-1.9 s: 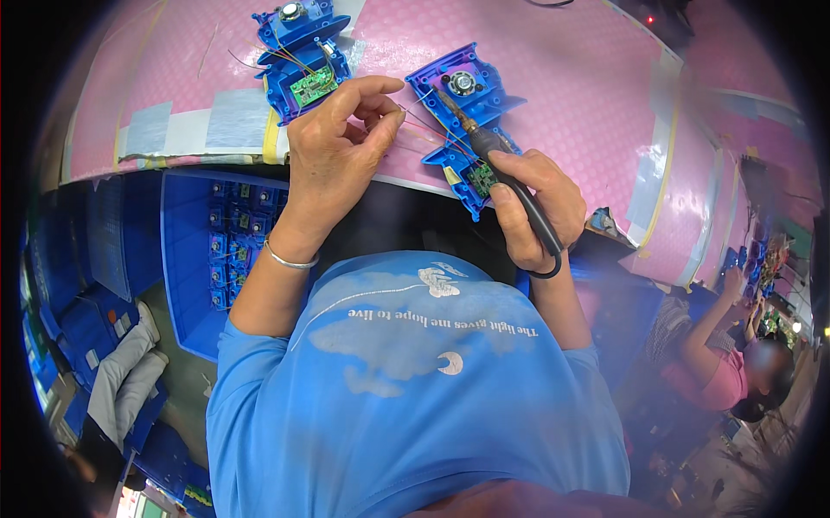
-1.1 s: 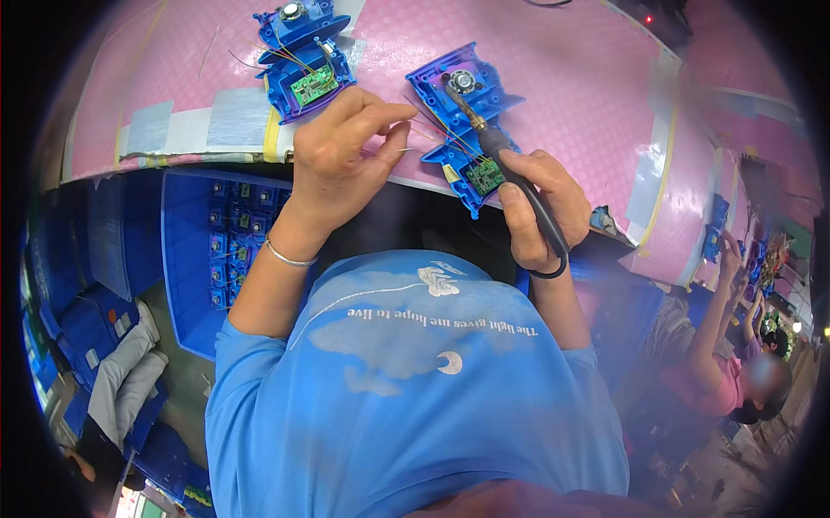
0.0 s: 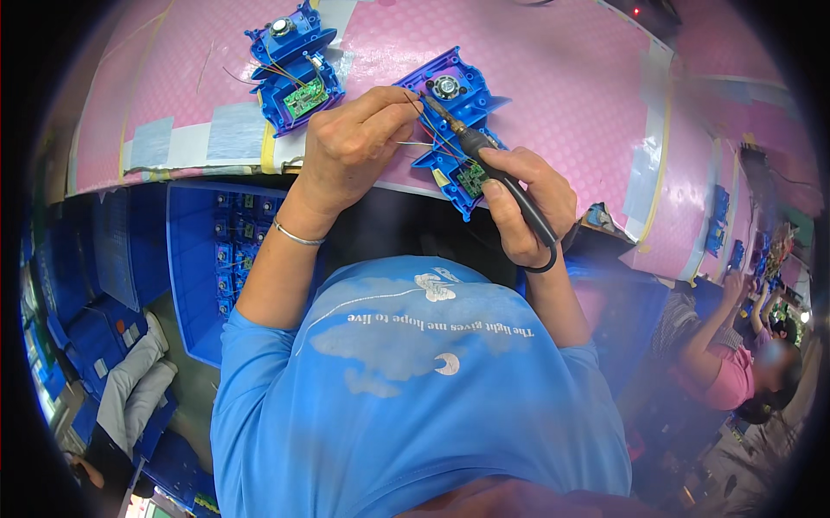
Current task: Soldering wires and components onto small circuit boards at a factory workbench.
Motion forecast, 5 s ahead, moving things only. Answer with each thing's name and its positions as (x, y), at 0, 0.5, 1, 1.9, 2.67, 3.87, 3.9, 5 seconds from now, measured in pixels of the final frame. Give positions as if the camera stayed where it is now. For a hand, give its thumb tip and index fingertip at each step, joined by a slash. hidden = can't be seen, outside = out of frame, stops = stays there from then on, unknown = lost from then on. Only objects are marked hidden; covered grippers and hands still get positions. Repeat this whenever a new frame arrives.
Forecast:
black soldering iron: (488, 155) (492, 157) (493, 157) (507, 166) (504, 161) (524, 157) (522, 156) (596, 199)
thin silver solder wire: (412, 144) (411, 142) (410, 139) (429, 157) (430, 152) (424, 153) (427, 151) (554, 230)
left hand: (409, 118)/(415, 109) (410, 119)/(414, 109) (404, 116)/(412, 107) (424, 139)/(436, 121) (426, 133)/(440, 118) (428, 141)/(438, 127) (431, 150)/(440, 136) (423, 148)/(451, 136)
right hand: (491, 185)/(488, 153) (497, 189)/(496, 155) (501, 189)/(500, 156) (514, 201)/(517, 167) (509, 192)/(512, 160) (525, 203)/(519, 168) (517, 206)/(514, 169) (569, 251)/(580, 230)

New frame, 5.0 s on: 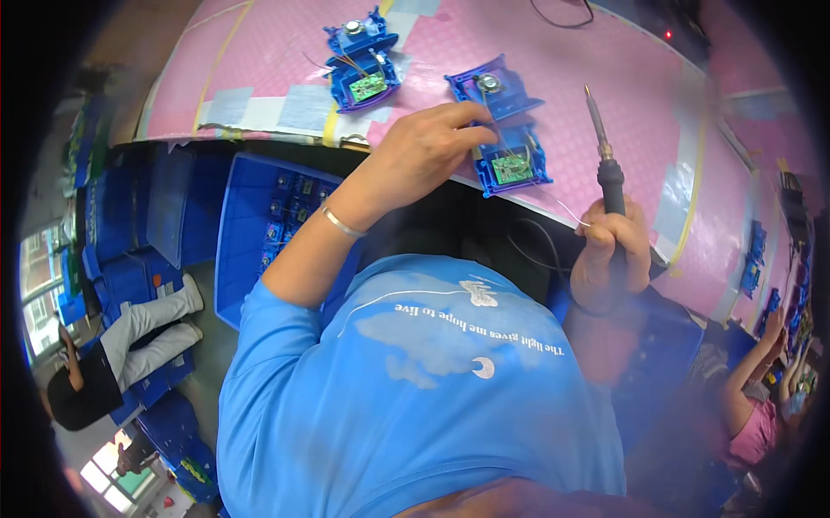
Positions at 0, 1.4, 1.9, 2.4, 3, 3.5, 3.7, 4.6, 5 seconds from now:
black soldering iron: (611, 185) (613, 122) (624, 115) (636, 142) (615, 129) (613, 132) (614, 133) (497, 128) (494, 144)
blue plastic housing with speaker and circuit board: (501, 126) (471, 77) stops
thin silver solder wire: (571, 214) hidden hidden hidden hidden hidden hidden (388, 188) (440, 196)
left hand: (464, 143)/(489, 134) (401, 241)/(408, 236) (435, 228)/(433, 219) (489, 193)/(491, 184) (536, 192)/(540, 186) (485, 187)/(489, 182) (443, 196)/(446, 191) (446, 256)/(447, 241) (464, 278)/(464, 259)
right hand: (583, 233)/(598, 219) (600, 142)/(609, 124) (614, 130)/(624, 120) (618, 176)/(620, 161) (594, 165)/(602, 148) (589, 159)/(595, 142) (590, 157)/(594, 141) (463, 198)/(479, 163) (474, 209)/(489, 168)

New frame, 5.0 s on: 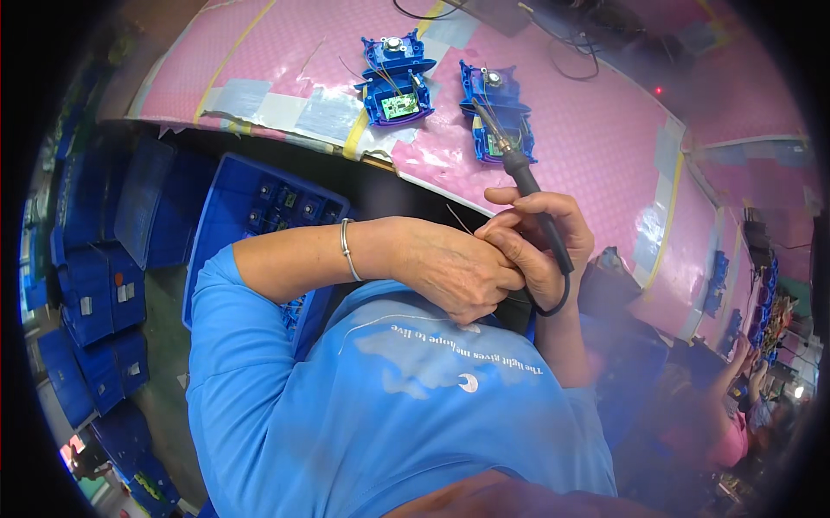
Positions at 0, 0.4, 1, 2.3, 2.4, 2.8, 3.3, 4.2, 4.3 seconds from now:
black soldering iron: (524, 179) (538, 181) (637, 185) (622, 183) (624, 183) (625, 183) (636, 181) (617, 202) (609, 189)
blue plastic housing with speaker and circuit board: (495, 111) (495, 111) (500, 114) (447, 82) (454, 86) (451, 91) (234, 237) hidden hidden
blue plastic housing with speaker and circuit board: (396, 78) (396, 78) (396, 78) (394, 105) (397, 102) (393, 114) (225, 290) hidden hidden
thin silver solder wire: (460, 220) (485, 215) (569, 222) (526, 240) (524, 239) (515, 239) (536, 235) (523, 241) hidden
left hand: (471, 299)/(471, 281) (473, 294)/(470, 277) (504, 150)/(517, 129) (424, 86)/(432, 71) (432, 89)/(442, 74) (433, 87)/(435, 76) (228, 251)/(223, 247) (285, 256)/(280, 246) (290, 232)/(289, 222)
right hand: (498, 234)/(519, 200) (498, 224)/(517, 199) (593, 187)/(622, 191) (584, 186)/(606, 191) (585, 185)/(607, 189) (586, 186)/(608, 190) (605, 178)/(622, 185) (590, 187)/(600, 182) (583, 187)/(593, 184)

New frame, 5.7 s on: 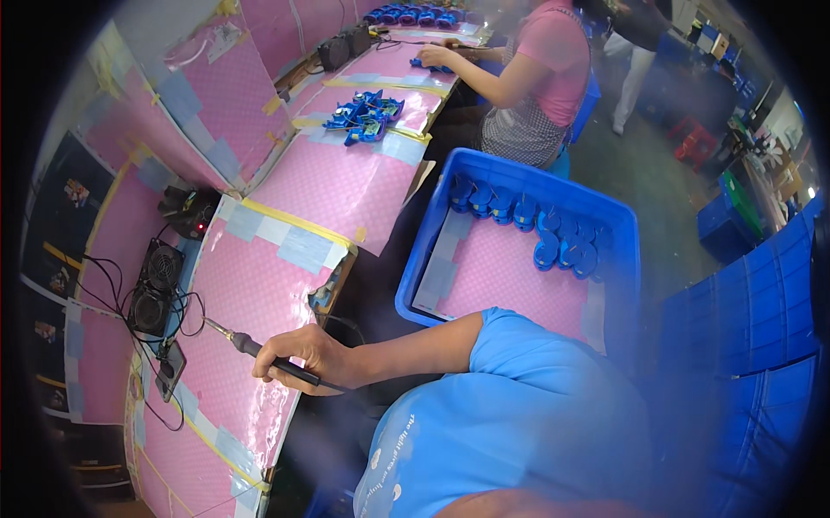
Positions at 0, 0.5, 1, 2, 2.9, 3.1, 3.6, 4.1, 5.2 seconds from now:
black soldering iron: (255, 350) (282, 322) (267, 307) (235, 390) (235, 430) (237, 429) (237, 416) (235, 410) (237, 329)
blue plastic housing with speaker and circuit board: (358, 117) (358, 117) (358, 117) (358, 117) (357, 126) (339, 158) (245, 302) (223, 378) (226, 427)
blue plastic housing with rounded fin: (377, 114) (377, 114) (377, 114) (377, 114) (375, 114) (353, 129) (265, 250) (229, 307) (244, 314)
right hand: (272, 373)/(265, 375) (291, 341)/(284, 341) (281, 319)/(277, 317) (283, 392)/(237, 394) (356, 119)/(363, 107) (335, 148)/(345, 133) (267, 277)/(269, 265) (239, 325)/(225, 318) (252, 354)/(242, 346)

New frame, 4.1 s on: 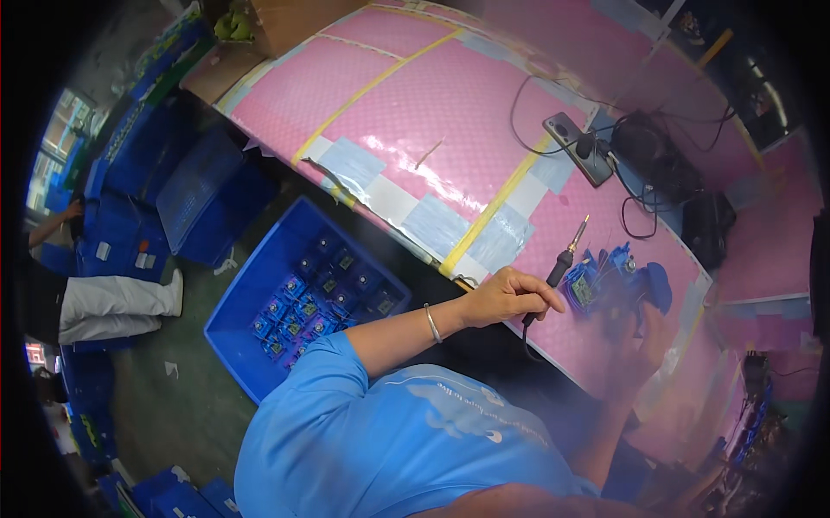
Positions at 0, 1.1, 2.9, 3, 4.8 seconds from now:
black soldering iron: (558, 272) (637, 320) (608, 303) (613, 304) (574, 320)
blue plastic housing with speaker and circuit board: (598, 277) (565, 295) stops
blue plastic housing with rounded fin: (646, 295) (629, 306) stops
thin silver solder wire: hidden hidden (538, 329) (546, 338) (535, 267)
left hand: (544, 306)/(558, 310) (586, 244)/(593, 233) (539, 343)/(519, 352) (540, 345)/(523, 352) (513, 270)/(509, 271)
right hand: (635, 316)/(648, 304) (609, 327)/(623, 322) (557, 342)/(595, 322) (562, 337)/(601, 321) (564, 346)/(575, 329)

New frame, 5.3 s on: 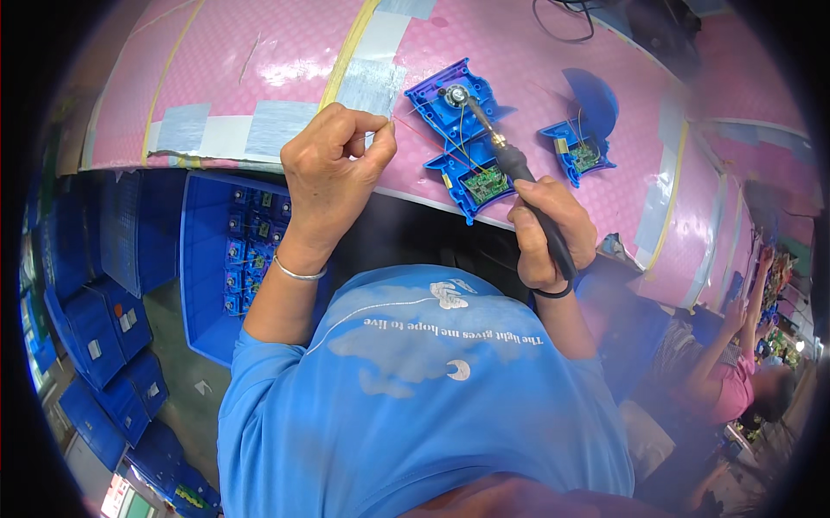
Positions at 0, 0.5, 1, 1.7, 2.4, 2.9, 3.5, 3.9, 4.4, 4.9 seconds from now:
black soldering iron: (519, 171) (494, 161) (493, 160) (495, 160) (499, 159) (495, 159) (495, 159) (500, 159) (501, 159) (520, 169)
thin silver solder wire: (415, 110) (411, 112) (414, 113) (400, 119) (419, 164) (419, 161) (416, 162) (417, 160) (413, 157) (438, 160)
left hand: (382, 129)/(376, 134) (377, 132)/(371, 135) (384, 130)/(379, 135) (379, 126)/(373, 114) (412, 141)/(427, 123) (415, 134)/(432, 117) (409, 136)/(426, 120) (410, 137)/(427, 121) (413, 134)/(428, 117) (432, 144)/(447, 126)
right hand: (523, 209)/(521, 183) (492, 191)/(490, 168) (493, 192)/(489, 168) (500, 193)/(493, 164) (501, 195)/(500, 168) (502, 191)/(498, 162) (498, 194)/(496, 167) (507, 191)/(503, 162) (510, 194)/(506, 163) (529, 206)/(527, 173)

